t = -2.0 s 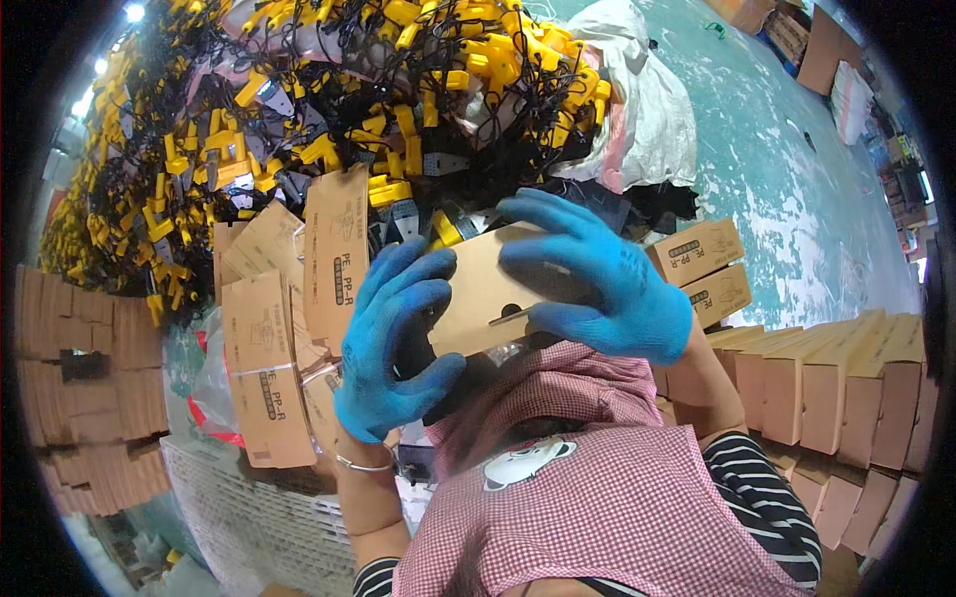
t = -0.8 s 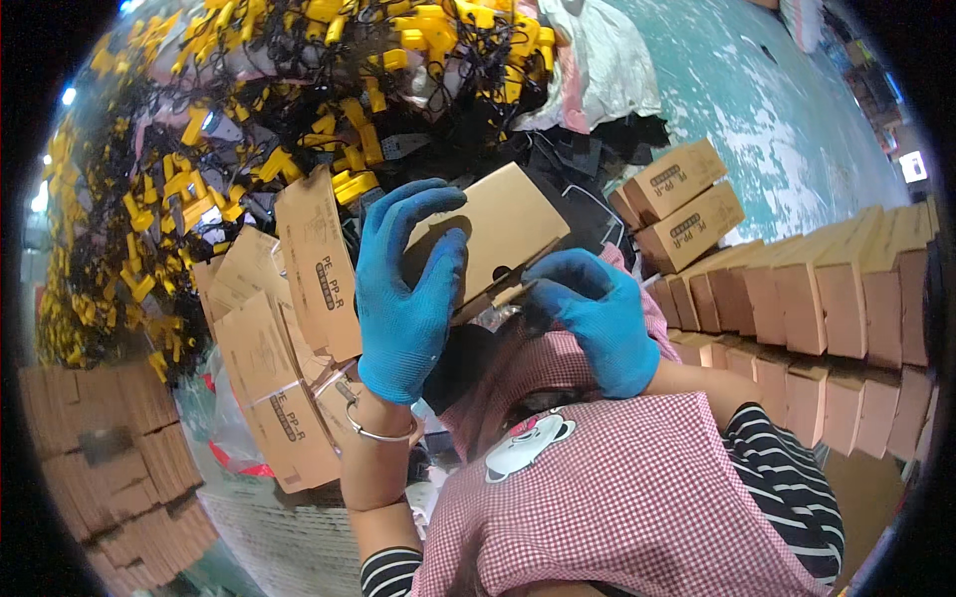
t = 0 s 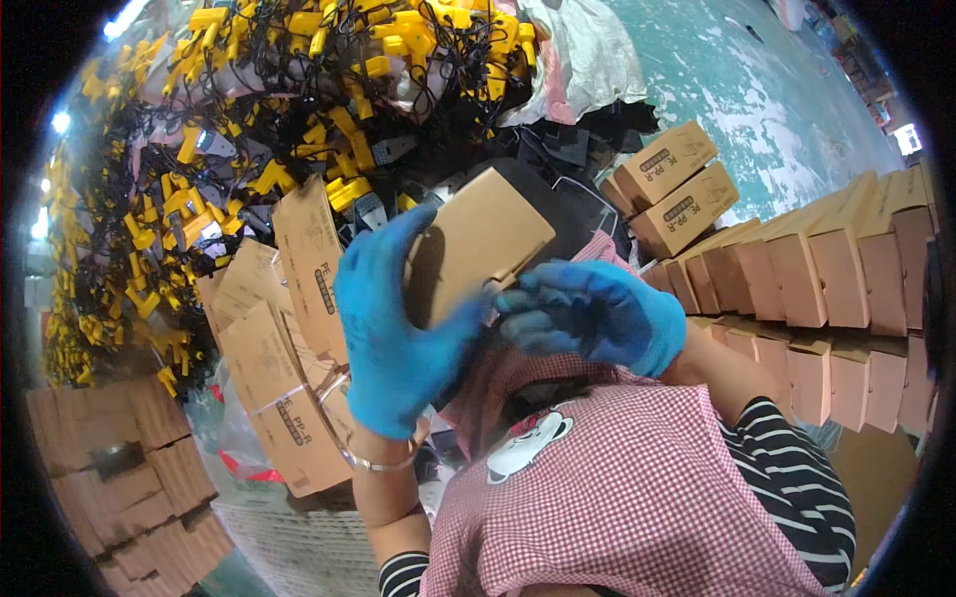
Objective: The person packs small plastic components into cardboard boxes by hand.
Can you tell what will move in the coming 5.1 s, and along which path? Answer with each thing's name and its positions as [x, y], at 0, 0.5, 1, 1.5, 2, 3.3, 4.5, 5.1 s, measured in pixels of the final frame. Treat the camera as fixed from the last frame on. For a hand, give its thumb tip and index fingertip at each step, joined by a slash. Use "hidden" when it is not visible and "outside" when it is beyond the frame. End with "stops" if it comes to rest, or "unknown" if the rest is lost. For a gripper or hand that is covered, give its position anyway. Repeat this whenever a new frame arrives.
brown PE PP-R cardboard box: [475, 246] [567, 82] [708, 213] [708, 202] [710, 187] stops
brown PE PP-R cardboard box: [311, 269] [311, 269] [311, 269] [321, 269] [303, 201] [466, 275] [395, 319] [429, 338]
left hand: [464, 286]/[434, 217] [528, 301]/[546, 269] [380, 296]/[368, 254] [375, 305]/[325, 298] [337, 294]/[319, 268] [455, 305]/[401, 264] [333, 398]/[286, 371] [340, 384]/[278, 349]
right hand: [554, 265]/[515, 286] [593, 132]/[594, 106] [654, 239]/[684, 222] [675, 226]/[694, 206] [603, 115]/[612, 92] [485, 249]/[470, 194] [536, 248]/[498, 205] [564, 199]/[558, 199]

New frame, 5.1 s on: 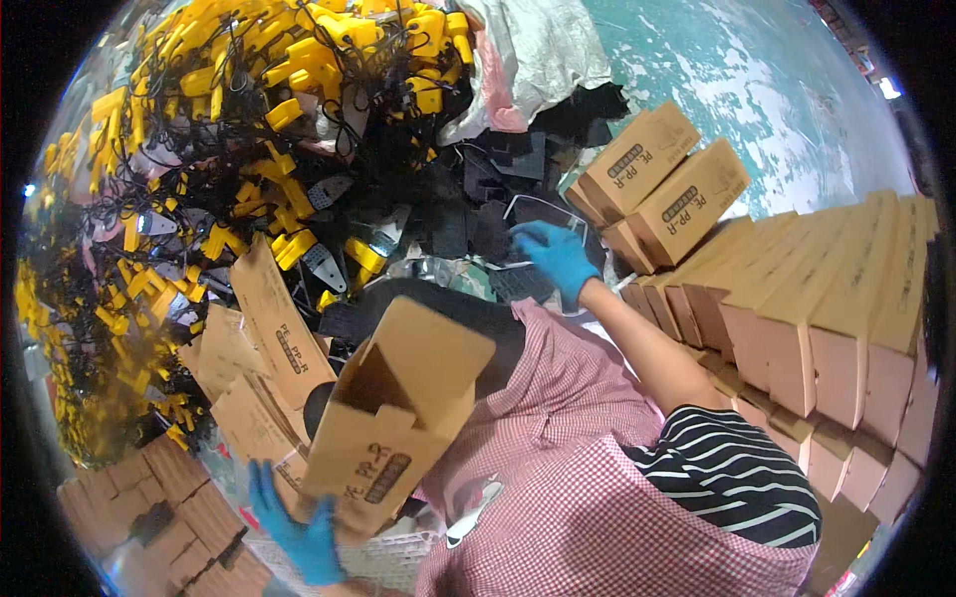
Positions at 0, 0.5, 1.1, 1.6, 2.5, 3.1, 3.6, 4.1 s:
brown PE PP-R cardboard box: [391, 418] [394, 418] [380, 402] [377, 401] [365, 370] [422, 393] [442, 381] [437, 289]
black metal stand: hidden [508, 161] [418, 300] hidden hidden hidden hidden hidden
yellow pipe welder with cord: hidden hidden hidden [316, 73] [500, 90] [472, 279] hidden hidden
left hand: [318, 493]/[259, 469] [439, 492]/[344, 447] [416, 452]/[353, 401] [422, 454]/[350, 420] [415, 407]/[351, 356] [475, 411]/[423, 357] [437, 388]/[397, 329] [413, 377]/[345, 317]
right hand: [514, 238]/[509, 235] [496, 156]/[516, 156] [482, 309]/[458, 315] [348, 86]/[343, 71] outside [492, 259]/[482, 252] [555, 250]/[553, 263] [643, 308]/[691, 216]

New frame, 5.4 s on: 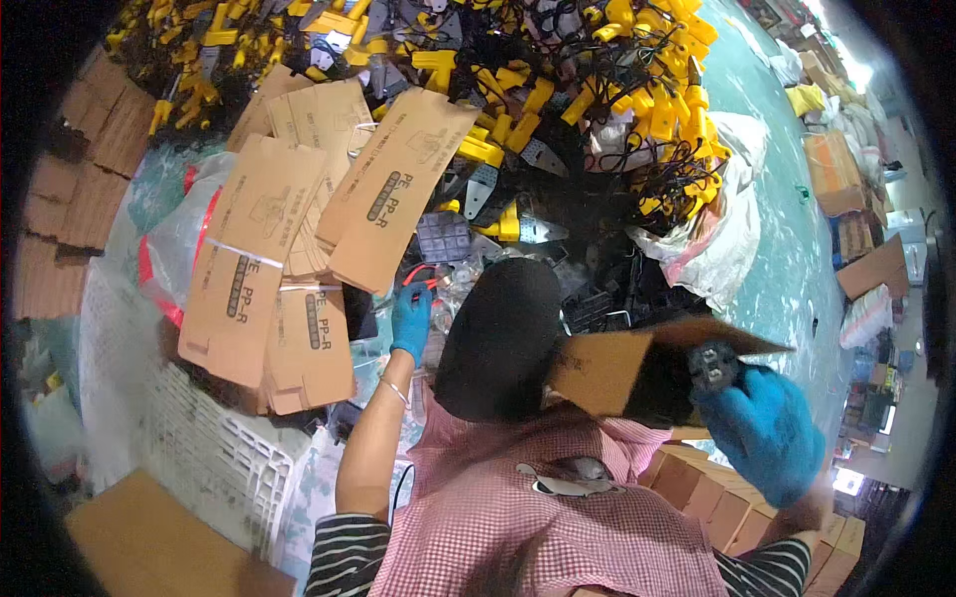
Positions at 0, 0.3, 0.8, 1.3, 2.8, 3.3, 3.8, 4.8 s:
brown PE PP-R cardboard box: [642, 373] [651, 385] [689, 351] [715, 343] [681, 395] [635, 367] [668, 383] [687, 418]
clear bag of metal parts: hidden [455, 267] [465, 300] [699, 357] hidden hidden hidden hidden
left hand: [436, 288]/[432, 277] [463, 281]/[452, 270] [461, 324]/[451, 312] [677, 372]/[718, 345] [603, 406]/[631, 364] [556, 384]/[583, 351] [597, 408]/[605, 325] [650, 359]/[648, 341]
right hand: [720, 422]/[694, 394] [741, 434]/[701, 394] [667, 427]/[690, 403] [752, 407]/[761, 385] [680, 406]/[691, 368] [621, 390]/[640, 347] [654, 409]/[680, 375] [638, 426]/[635, 413]

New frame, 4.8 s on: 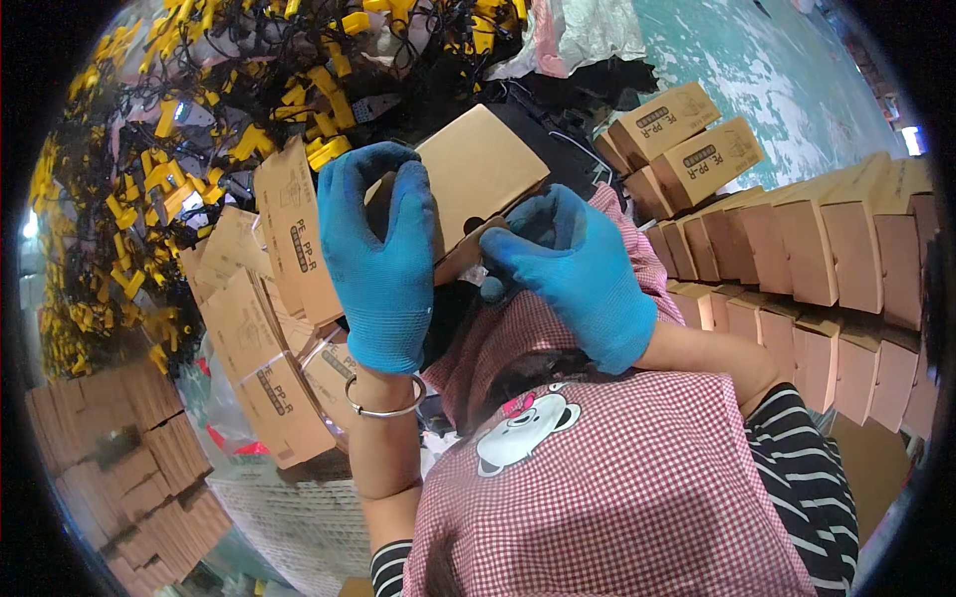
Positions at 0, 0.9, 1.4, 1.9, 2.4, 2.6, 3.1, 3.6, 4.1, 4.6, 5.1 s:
brown PE PP-R cardboard box: [466, 187] [496, 203] [588, 7] [683, 119] [677, 120] [677, 114] [685, 112] stops
brown PE PP-R cardboard box: [293, 231] [293, 231] [293, 231] [293, 231] [298, 219] [304, 228] [280, 203] [329, 61] [364, 195] [435, 175] [449, 220]
left hand: [415, 177]/[404, 166] [488, 261]/[470, 188] [485, 246]/[492, 208] [346, 286]/[312, 255] [348, 260]/[307, 251] [335, 269]/[301, 261] [337, 254]/[308, 232] [272, 137]/[189, 126] [306, 191]/[264, 174] [408, 230]/[368, 179] [440, 250]/[387, 192]
right hand: [491, 234]/[504, 222] [576, 176]/[538, 221] [592, 59]/[632, 48] [637, 135]/[649, 124] [644, 142]/[650, 115] [634, 115]/[636, 87] [575, 73]/[579, 44] [436, 86]/[420, 45] [437, 239]/[372, 173] [459, 137]/[443, 83] [502, 196]/[464, 137]

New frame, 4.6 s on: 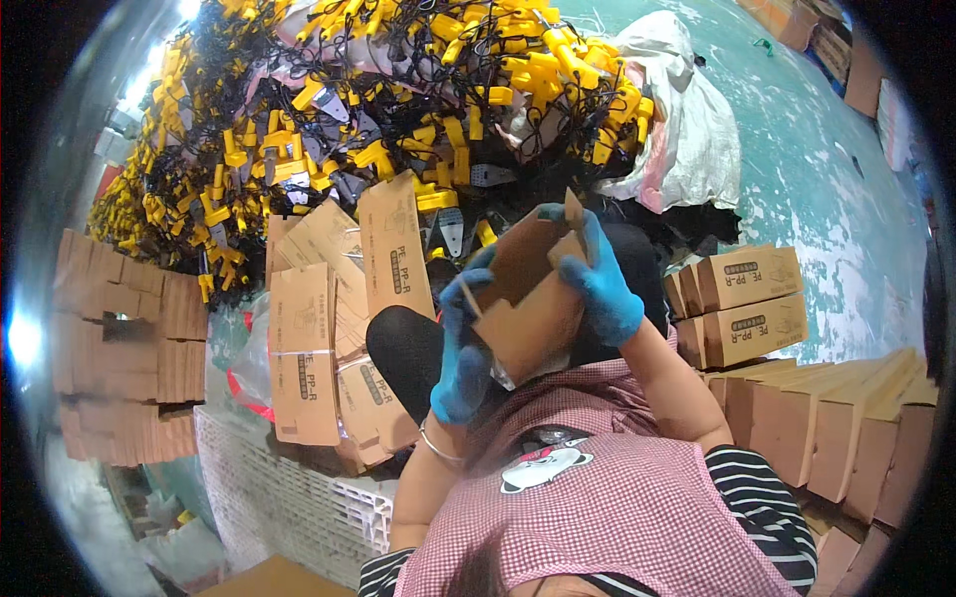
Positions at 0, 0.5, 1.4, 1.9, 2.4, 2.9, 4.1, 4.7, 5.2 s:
brown PE PP-R cardboard box: [526, 294] [524, 332] [532, 363] [432, 310] [496, 320] [506, 314] [489, 317] [514, 300] [486, 346]
yellow pipe welder with cord: hidden hidden hidden hidden hidden hidden [573, 64] [777, 121] [623, 306]
left hand: [492, 327]/[475, 268] [506, 346]/[484, 284] [530, 402]/[520, 335] [186, 330]/[220, 295] [450, 391]/[413, 307] [486, 386]/[470, 319] [501, 382]/[473, 321] [504, 359]/[482, 286] [488, 396]/[470, 330]
right hand: [553, 269]/[557, 211] [566, 326]/[557, 265] [552, 345]/[552, 308] [575, 317]/[552, 290] [646, 270]/[644, 266] [654, 265]/[650, 262] [576, 88]/[597, 87] [822, 236]/[829, 215] [707, 258]/[688, 257]

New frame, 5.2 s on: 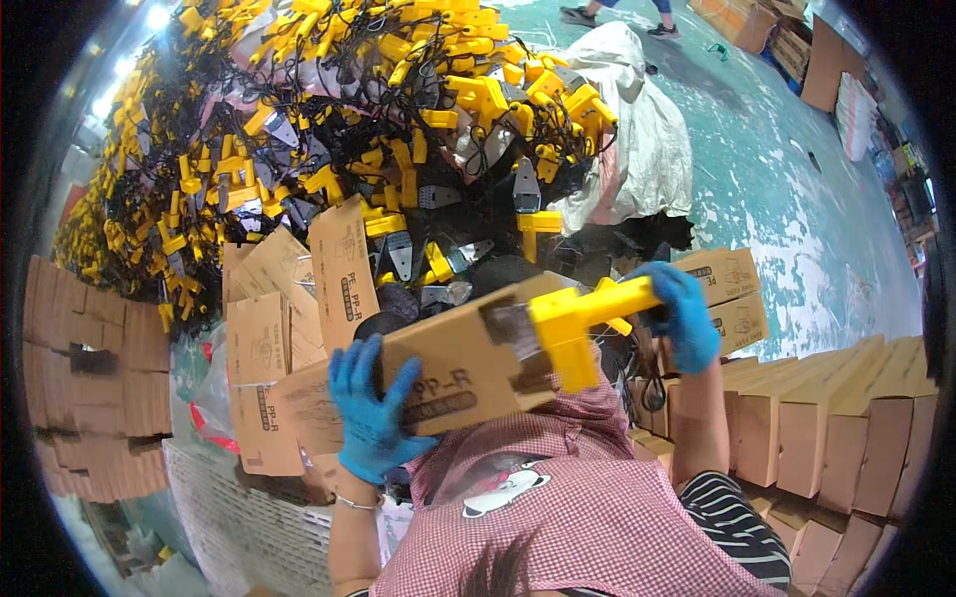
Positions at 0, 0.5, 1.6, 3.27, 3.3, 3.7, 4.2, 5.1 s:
brown PE PP-R cardboard box: [433, 373] [468, 349] [484, 310] [461, 330] [453, 335] [461, 307] [477, 304] [442, 340]
yellow pipe welder with cord: [568, 325] hidden [459, 346] [459, 346] [459, 346] [459, 346] hidden hidden
clear bag of metal parts: hidden hidden hidden [431, 355] [407, 375] [310, 373] [486, 287] hidden
left hand: [440, 422]/[414, 359] [476, 393]/[452, 319] [470, 384]/[426, 323] [451, 353]/[444, 359] [441, 363]/[436, 368] [315, 396]/[290, 394] [412, 294]/[408, 259] [423, 376]/[417, 338]
right hand: [655, 269]/[635, 270] [570, 315]/[567, 294] [621, 358]/[590, 338] [528, 390]/[507, 357] [524, 388]/[503, 352] [551, 354]/[551, 312] [548, 273]/[546, 234] [487, 352]/[462, 313]

